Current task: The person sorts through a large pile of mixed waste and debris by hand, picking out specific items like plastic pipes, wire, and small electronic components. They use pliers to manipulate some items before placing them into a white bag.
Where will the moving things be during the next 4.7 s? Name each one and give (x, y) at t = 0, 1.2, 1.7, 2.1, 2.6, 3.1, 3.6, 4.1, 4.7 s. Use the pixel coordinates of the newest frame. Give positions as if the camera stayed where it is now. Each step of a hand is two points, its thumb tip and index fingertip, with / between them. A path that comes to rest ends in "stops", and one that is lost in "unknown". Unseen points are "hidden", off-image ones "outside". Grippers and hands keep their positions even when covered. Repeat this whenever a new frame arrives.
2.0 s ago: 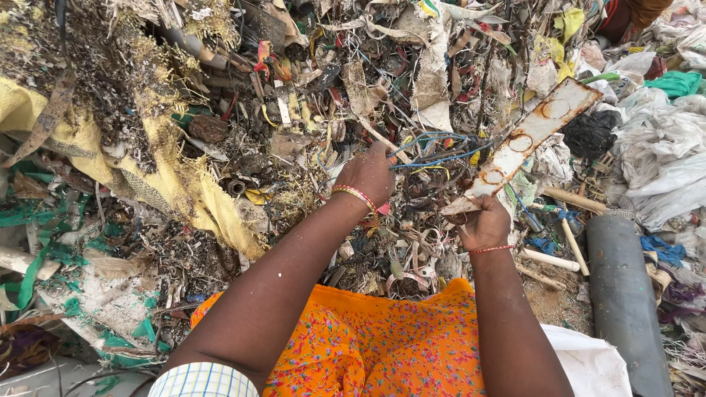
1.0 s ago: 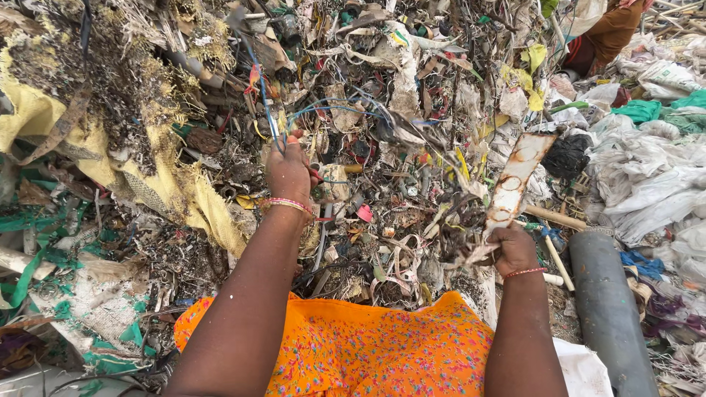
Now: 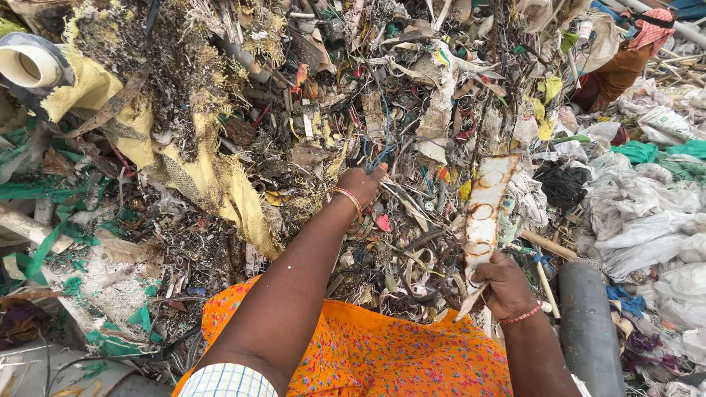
rusty white metal strip: (484, 215) (611, 186) (573, 177) (537, 193) (478, 200) (463, 192) (493, 191) (326, 118) outside
thin blue wire: (382, 143) (361, 117) (373, 131) (376, 137) (410, 162) (403, 164) (344, 132) (336, 137) (327, 141)
tangled black cable bundle: (455, 243) (501, 215) (468, 213) (446, 223) (418, 242) (412, 238) (433, 238) (279, 163) hidden
left hand: (387, 164)/(367, 188) (377, 163)/(368, 162) (388, 177)/(386, 188) (391, 195)/(378, 173) (411, 218)/(408, 223) (421, 218)/(405, 223) (345, 159)/(353, 166) (324, 167)/(334, 171) (331, 173)/(342, 179)
right hand: (475, 266)/(471, 251) (555, 258)/(549, 251) (499, 241)/(497, 228) (471, 243)/(473, 226) (432, 249)/(434, 228) (428, 238)/(435, 225) (466, 243)/(469, 224) (308, 189)/(310, 166) (359, 219)/(364, 204)

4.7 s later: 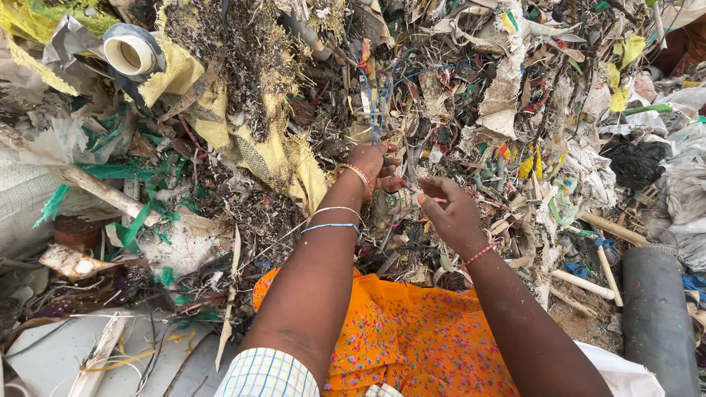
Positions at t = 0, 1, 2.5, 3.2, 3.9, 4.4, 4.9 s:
thin blue wire: (377, 110) (465, 135) (398, 157) (415, 181) (467, 225) (498, 250) (462, 303)
round white plastic fitting: hidden (478, 197) (448, 229) (505, 256) (459, 214) (474, 220) (451, 247)
thin grey wire: hidden hidden hidden hidden (406, 172) (406, 172) (418, 101)
left hand: (382, 144)/(393, 149) (229, 258)/(239, 200) (69, 205)/(36, 185) (388, 112)/(386, 115) (448, 202)/(439, 196) (471, 231)/(467, 204) (412, 105)/(421, 114)
right hand: (418, 194)/(422, 177) (496, 190)/(495, 180) (444, 227)/(442, 203) (498, 261)/(495, 251) (482, 207)/(470, 192) (478, 200)/(474, 202) (446, 258)/(446, 238)

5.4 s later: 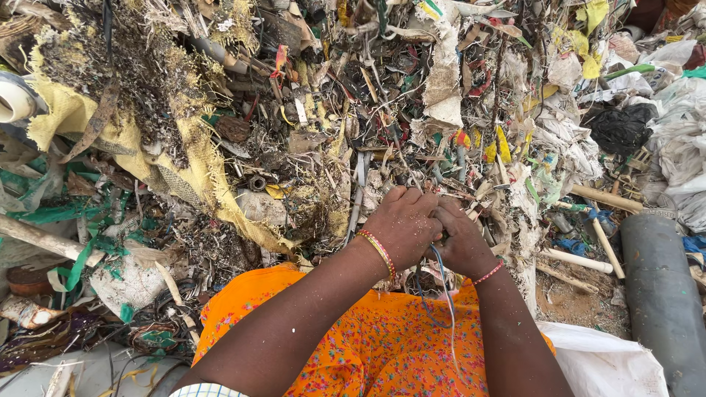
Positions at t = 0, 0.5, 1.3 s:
thin blue wire: (438, 259) (526, 268) (451, 246)
round white plastic fitting: (476, 235) (546, 211) (419, 173)
thin grey wire: (406, 165) (443, 186) hidden
left hand: (432, 236)/(432, 228) (386, 189)/(377, 186) (428, 227)/(416, 152)
right hand: (418, 247)/(427, 201) (535, 215)/(548, 192) (424, 187)/(429, 155)

